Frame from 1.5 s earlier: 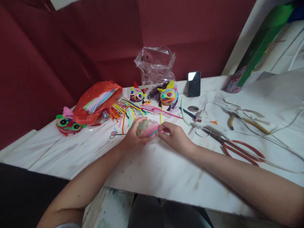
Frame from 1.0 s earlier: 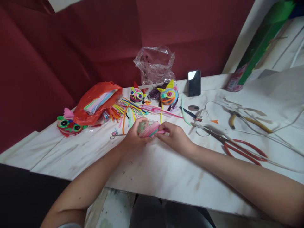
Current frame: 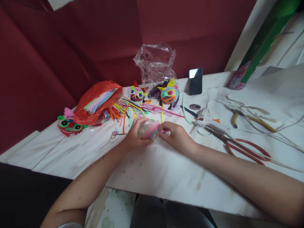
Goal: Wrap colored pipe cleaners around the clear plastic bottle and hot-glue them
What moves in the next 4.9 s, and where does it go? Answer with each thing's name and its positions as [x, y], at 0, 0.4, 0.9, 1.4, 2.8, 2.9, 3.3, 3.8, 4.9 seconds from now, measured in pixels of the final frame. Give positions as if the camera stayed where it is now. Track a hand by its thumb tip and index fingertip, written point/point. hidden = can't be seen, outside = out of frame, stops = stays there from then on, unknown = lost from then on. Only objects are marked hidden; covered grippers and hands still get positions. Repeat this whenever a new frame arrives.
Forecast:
long pink pipe cleaner: [159, 131] [160, 133] [157, 133] [156, 135] [155, 134] [155, 133] [157, 133] [155, 132] [146, 124]
left hand: [154, 142]/[149, 121] [155, 140]/[148, 122] [155, 141]/[149, 121] [153, 141]/[148, 122] [153, 141]/[148, 122] [153, 141]/[149, 121] [154, 137]/[147, 122] [154, 138]/[148, 122] [148, 129]/[142, 120]
right hand: [159, 133]/[160, 134] [159, 135]/[160, 134] [159, 133]/[160, 135] [159, 131]/[160, 134] [159, 132]/[159, 135] [159, 132]/[159, 135] [157, 133]/[157, 135] [158, 132]/[160, 135] [159, 130]/[158, 127]

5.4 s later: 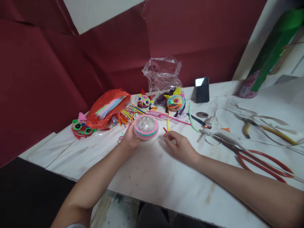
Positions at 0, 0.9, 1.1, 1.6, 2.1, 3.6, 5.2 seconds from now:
clear plastic bottle wrapped in pipe cleaners: [146, 127] [154, 132] [156, 128] [152, 127] [154, 134] [149, 127] [147, 125]
long pink pipe cleaner: [145, 133] [154, 134] [156, 129] [145, 112] [161, 115] [174, 147] [161, 129]
white hot glue gun: [216, 130] [216, 130] [216, 130] [216, 130] [216, 130] [216, 130] [219, 124]
left hand: [137, 118]/[146, 120] [144, 121]/[155, 125] [151, 130]/[151, 121] [142, 126]/[150, 126] [144, 123]/[151, 125] [153, 137]/[142, 118] [152, 133]/[139, 115]
right hand: [166, 139]/[164, 140] [164, 138]/[162, 130] [167, 134]/[166, 126] [170, 136]/[164, 125] [161, 144]/[163, 125] [164, 146]/[160, 139] [212, 127]/[215, 124]

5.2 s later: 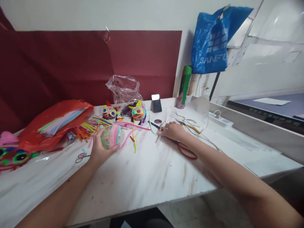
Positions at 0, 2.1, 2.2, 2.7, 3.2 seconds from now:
clear plastic bottle wrapped in pipe cleaners: [112, 137] [121, 145] stops
long pink pipe cleaner: [126, 139] [141, 138] [138, 136] [140, 137] [141, 138]
white hot glue gun: [166, 129] [149, 152] stops
left hand: [117, 145]/[103, 128] [127, 154]/[118, 138] stops
right hand: [163, 131]/[165, 129] [155, 162]/[152, 158] [156, 163]/[152, 158] [154, 160]/[152, 160] [155, 161]/[152, 159]

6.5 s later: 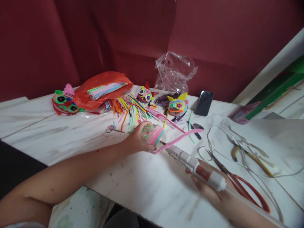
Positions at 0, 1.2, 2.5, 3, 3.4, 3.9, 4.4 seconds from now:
long pink pipe cleaner: [178, 139] [152, 112] [161, 116] [167, 126] [166, 141] stops
white hot glue gun: [195, 167] hidden [222, 151] stops
left hand: [156, 150]/[151, 124] [151, 131]/[148, 123] [156, 141]/[147, 123] [156, 148]/[151, 123] [156, 151]/[153, 125] [157, 154]/[154, 126] [157, 151]/[153, 126]

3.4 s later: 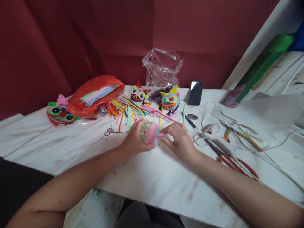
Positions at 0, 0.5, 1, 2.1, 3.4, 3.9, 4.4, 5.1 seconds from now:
long pink pipe cleaner: [161, 134] [162, 135] [162, 134] [162, 135] [153, 122] [155, 124] [155, 126] [157, 136]
left hand: [154, 146]/[148, 122] [155, 148]/[149, 123] [154, 145]/[148, 123] [154, 140]/[149, 124] [148, 129]/[143, 123] [150, 133]/[144, 123] [151, 135]/[144, 122] [153, 146]/[150, 123]
right hand: [159, 136]/[160, 135] [158, 137]/[160, 137] [160, 136]/[160, 135] [159, 137]/[161, 136] [160, 140]/[151, 135] [161, 141]/[150, 138] [162, 139]/[154, 135] [160, 137]/[160, 139]

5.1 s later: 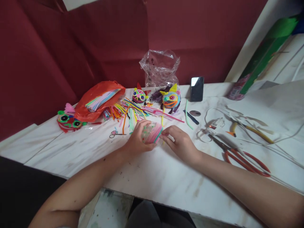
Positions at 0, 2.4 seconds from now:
long pink pipe cleaner: [159, 135] [143, 123]
left hand: [156, 145]/[152, 123] [146, 127]/[146, 118]
right hand: [162, 136]/[162, 138] [218, 134]/[219, 137]

